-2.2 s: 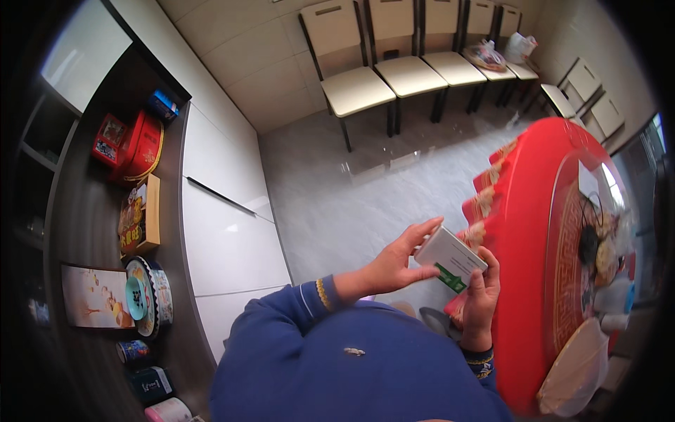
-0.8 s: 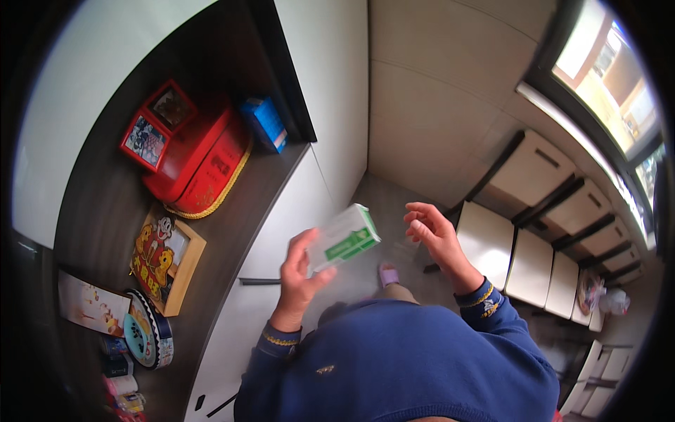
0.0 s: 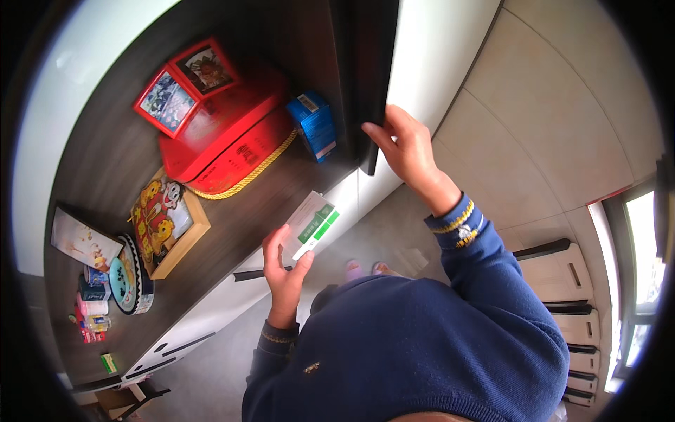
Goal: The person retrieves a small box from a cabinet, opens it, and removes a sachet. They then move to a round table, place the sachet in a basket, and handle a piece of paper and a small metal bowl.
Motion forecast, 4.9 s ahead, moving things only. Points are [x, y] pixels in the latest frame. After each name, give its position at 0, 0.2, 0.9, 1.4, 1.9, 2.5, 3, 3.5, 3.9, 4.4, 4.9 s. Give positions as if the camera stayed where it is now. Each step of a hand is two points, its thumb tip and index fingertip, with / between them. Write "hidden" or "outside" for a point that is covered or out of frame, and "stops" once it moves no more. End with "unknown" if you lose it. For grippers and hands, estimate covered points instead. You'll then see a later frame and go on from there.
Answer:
white and green medicine box: [310, 225] [339, 215] [428, 142] [402, 115] [378, 88] [357, 71] [361, 71] [357, 71] [353, 74] [335, 99] [324, 100]
white cabinet door with black edge: [432, 58] [494, 83] hidden hidden hidden hidden hidden hidden hidden hidden hidden
left hand: [310, 253]/[286, 226] [334, 244]/[315, 217] [416, 170]/[398, 146] [394, 145]/[377, 123] [383, 113]/[369, 92] [353, 76]/[341, 60] [354, 77]/[344, 61] [354, 76]/[340, 61] [350, 80]/[336, 64] [349, 126]/[333, 103] [333, 122]/[333, 115]
right hand: [368, 129]/[380, 124] [433, 172]/[440, 164] unknown

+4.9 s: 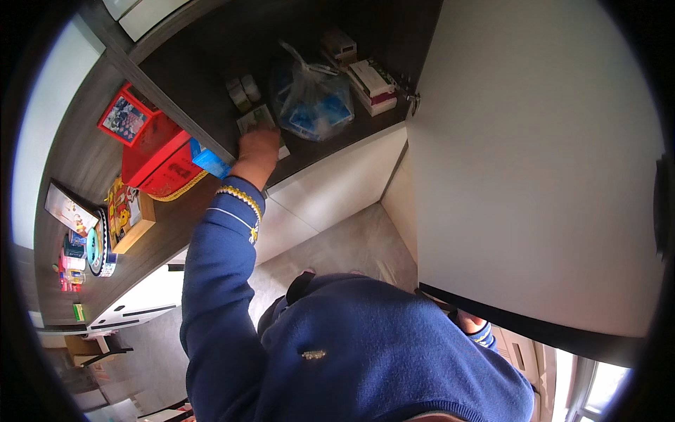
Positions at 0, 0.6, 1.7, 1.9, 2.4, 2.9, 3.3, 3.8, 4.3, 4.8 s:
left hand: [268, 144]/[272, 136] [325, 236]/[329, 217] [204, 345]/[200, 336] [199, 343]/[195, 334] [188, 358]/[182, 355] [158, 377]/[155, 375] [137, 376]/[135, 375] [129, 409]/[126, 411] [135, 419]/[133, 421] [127, 417]/[127, 418]

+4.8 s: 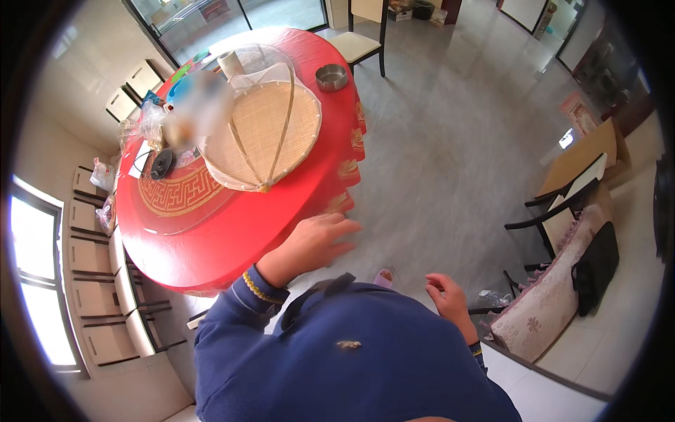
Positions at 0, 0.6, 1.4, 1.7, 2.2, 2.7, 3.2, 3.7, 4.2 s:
woven basket with mesh cover: [262, 130] [262, 130] [272, 120] [289, 137] [250, 137] [192, 137] stops
left hand: [348, 243]/[356, 229] [233, 123]/[212, 125] [204, 108]/[197, 112] [200, 136]/[194, 143] [181, 140]/[174, 145] [183, 153]/[164, 152] [293, 51]/[286, 47] [305, 74]/[295, 79] [293, 71]/[284, 73]
right hand: [427, 288]/[429, 278] [434, 219]/[431, 211] [407, 109]/[403, 107] [402, 98]/[397, 98] [391, 94]/[386, 93] [384, 93]/[379, 94] [394, 76]/[390, 76] [411, 42]/[408, 42] [346, 28]/[341, 28]

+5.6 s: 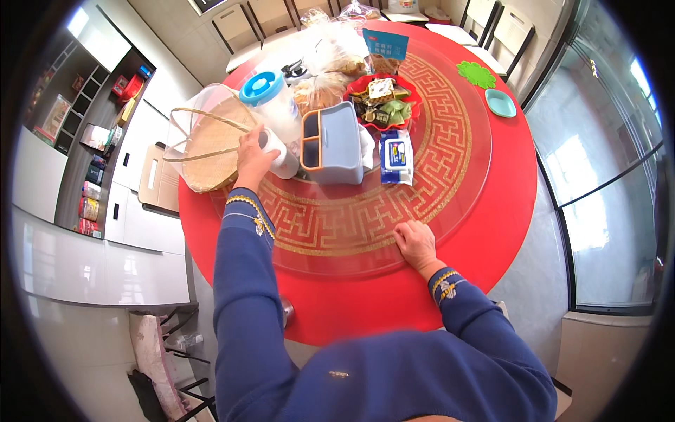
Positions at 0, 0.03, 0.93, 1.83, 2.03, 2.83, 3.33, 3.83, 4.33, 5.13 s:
white paper roll: [278, 154] [279, 153] [280, 144] [280, 144] [280, 144] [288, 138] [294, 122] stops
clear pitcher with blue lid: [271, 103] [271, 103] [271, 103] [279, 93] [281, 92] [311, 76] stops
blue-grey tissue box organizer: [332, 142] [332, 142] [332, 142] [332, 142] [332, 142] [332, 142] [339, 131] [301, 128] stops
blue wet wipes pack: [395, 157] [395, 157] [395, 157] [395, 157] [395, 157] [395, 157] [395, 157] [396, 142] [389, 147] [381, 158]
left hand: [278, 153]/[263, 124] [278, 152]/[264, 124] [268, 125]/[251, 110] [269, 104]/[268, 78] [267, 104]/[266, 78] [287, 129]/[277, 111] [354, 174]/[359, 152] [411, 189]/[420, 167] [396, 191]/[401, 172] [383, 236]/[384, 215]

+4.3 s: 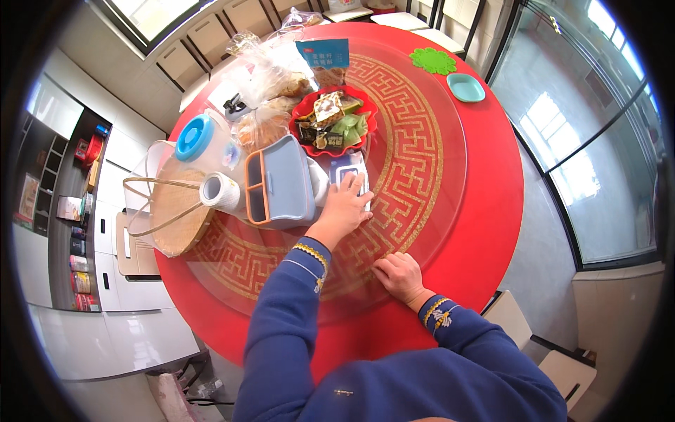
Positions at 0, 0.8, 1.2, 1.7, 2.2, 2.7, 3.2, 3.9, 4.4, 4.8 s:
blue wet wipes pack: [349, 173] [342, 190] [342, 190] [314, 197] [295, 212] [270, 226] [270, 226] [279, 221] [281, 216] [280, 222]
red scalloped snack bowl: [333, 121] [333, 121] [333, 121] [333, 121] [333, 121] [319, 160] [326, 154] [329, 161] stops
left hand: [368, 217]/[370, 195] [364, 271]/[359, 250] [335, 275]/[325, 259] [327, 212]/[304, 191] [304, 221]/[287, 201] [291, 191]/[279, 182] [305, 188]/[295, 181] [294, 205]/[282, 197] [296, 224]/[275, 216] [301, 243]/[280, 233]
right hand: [376, 269]/[379, 268] [376, 268]/[379, 266] [360, 281]/[365, 279] [380, 248]/[383, 246] [349, 285]/[351, 283] [335, 298]/[337, 296] stops

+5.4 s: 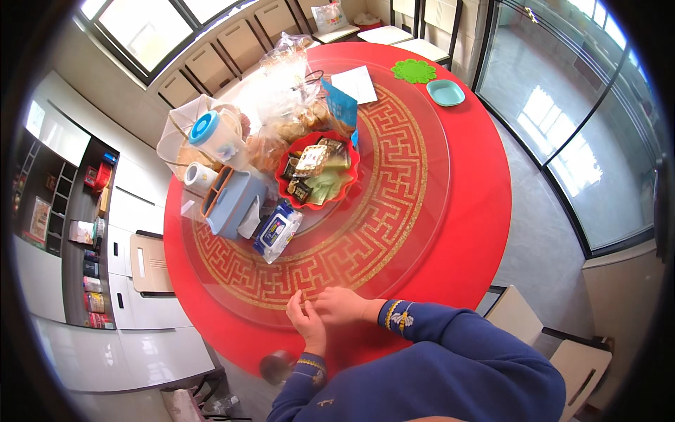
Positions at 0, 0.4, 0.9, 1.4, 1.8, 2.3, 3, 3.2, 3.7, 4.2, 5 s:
round glass turntable: [311, 181] [313, 182] [322, 175] [328, 173] [330, 172] [329, 173] [335, 174] [335, 174] [332, 176] stops
white sheet of paper: [354, 84] [354, 84] [354, 84] [354, 84] [354, 84] [409, 167] [416, 247] [408, 273] [418, 280] stops
left hand: [308, 303]/[299, 293] [321, 301]/[312, 292] [347, 283]/[339, 273] [354, 288]/[349, 275] [371, 292]/[360, 279] [361, 295]/[348, 285] [355, 293]/[341, 283] [356, 290]/[343, 280] [369, 283]/[361, 273] [390, 274]/[385, 268] [404, 275]/[397, 272]
right hand: [320, 314]/[322, 311] [379, 265]/[380, 262] [359, 311]/[356, 304] [380, 272]/[379, 268] [434, 182]/[436, 172] [436, 168]/[446, 151] [442, 243]/[439, 239] [435, 260]/[431, 257] [444, 266]/[441, 263] stops

